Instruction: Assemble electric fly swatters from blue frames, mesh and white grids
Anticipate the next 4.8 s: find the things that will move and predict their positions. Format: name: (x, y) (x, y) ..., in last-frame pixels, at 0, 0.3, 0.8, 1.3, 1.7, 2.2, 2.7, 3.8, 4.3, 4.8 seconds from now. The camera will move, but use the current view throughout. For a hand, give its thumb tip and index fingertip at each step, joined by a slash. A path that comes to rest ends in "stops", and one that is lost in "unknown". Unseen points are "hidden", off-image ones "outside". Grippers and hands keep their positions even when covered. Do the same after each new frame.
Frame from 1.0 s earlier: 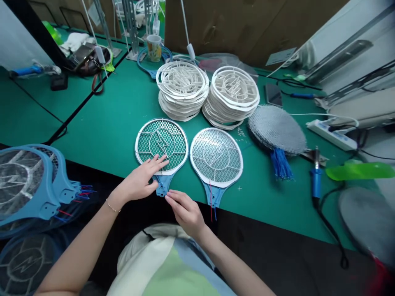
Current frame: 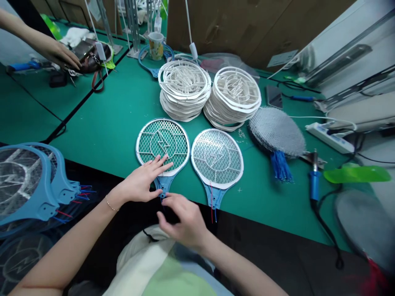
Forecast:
blue swatter frame with white lightning grid: (163, 148) (163, 148) (178, 145) (199, 157) (207, 155) (201, 155) (202, 155) (203, 159) (199, 159) (199, 162)
blue swatter frame with metal mesh and wires: (217, 160) (217, 160) (217, 160) (213, 158) (207, 158) (201, 156) (203, 157) (203, 161) stops
left hand: (160, 189)/(173, 163) (143, 169)/(141, 148) (143, 168)/(146, 162) (181, 155)/(174, 152) (198, 145)/(187, 143) (186, 145)/(182, 142) (186, 144)/(184, 142) (209, 176)/(215, 159) (189, 138)/(187, 138) (214, 148)/(217, 129)
right hand: (166, 207)/(163, 205) (157, 181)/(157, 166) (209, 186)/(210, 173) (259, 155)/(248, 152) (248, 155)/(235, 154) (233, 158)/(236, 153) (236, 159)/(235, 155) (223, 158)/(244, 144) (231, 152)/(235, 146) (236, 148)/(234, 143)

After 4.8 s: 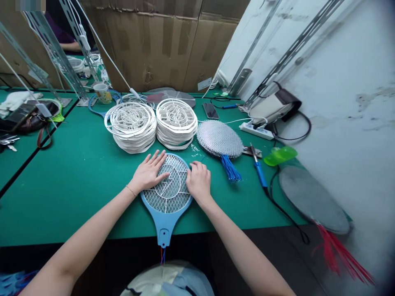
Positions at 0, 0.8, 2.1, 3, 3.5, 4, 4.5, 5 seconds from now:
blue swatter frame with white lightning grid: (167, 187) (167, 184) (167, 193) (169, 194) (171, 223) (138, 178) (150, 166) (62, 196)
blue swatter frame with metal mesh and wires: (167, 188) (167, 186) (167, 195) (169, 196) (171, 225) (138, 180) (151, 167) (65, 195)
left hand: (171, 173)/(169, 154) (169, 163)/(171, 149) (159, 189)/(152, 169) (156, 176)/(148, 165) (112, 213)/(120, 197) (76, 180)/(118, 162) (149, 217)/(152, 228) (62, 286)/(86, 276)
right hand: (189, 167)/(189, 161) (171, 161)/(170, 149) (180, 181)/(191, 164) (185, 170)/(185, 170) (232, 216)/(218, 203) (177, 219)/(181, 231) (151, 221)/(155, 217) (97, 264)/(107, 253)

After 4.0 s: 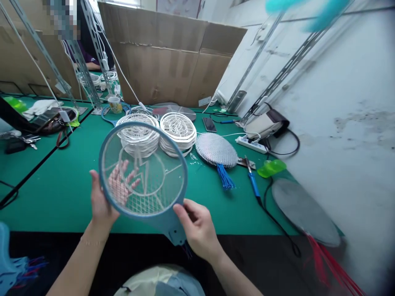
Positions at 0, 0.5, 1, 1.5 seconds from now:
blue swatter frame with white lightning grid: (144, 174) (154, 166) (86, 181) outside
blue swatter frame with metal mesh and wires: (144, 175) (154, 166) (86, 182) outside
left hand: (97, 170)/(127, 161) (151, 206)/(152, 217) (82, 248)/(96, 249) outside
right hand: (174, 207)/(176, 221) (152, 211)/(155, 211) (106, 240)/(112, 236) (81, 219)/(93, 218)

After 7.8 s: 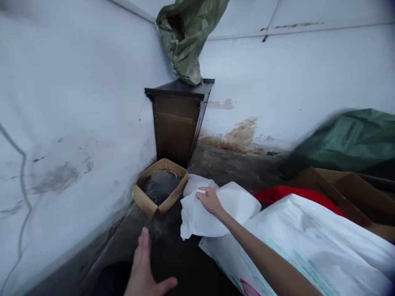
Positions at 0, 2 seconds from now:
white plastic bag: (217, 210) outside
left hand: (165, 274)/(149, 231) outside
right hand: (197, 197)/(203, 201) outside

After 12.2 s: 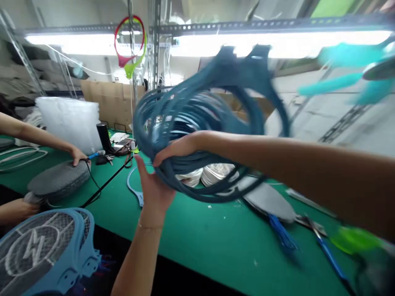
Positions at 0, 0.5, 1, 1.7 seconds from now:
bundle of empty blue frames: (204, 132) (144, 163) (142, 171) (151, 162)
left hand: (136, 156)/(173, 150) (131, 185)/(140, 176) (143, 185)/(143, 182) (138, 177)/(151, 186)

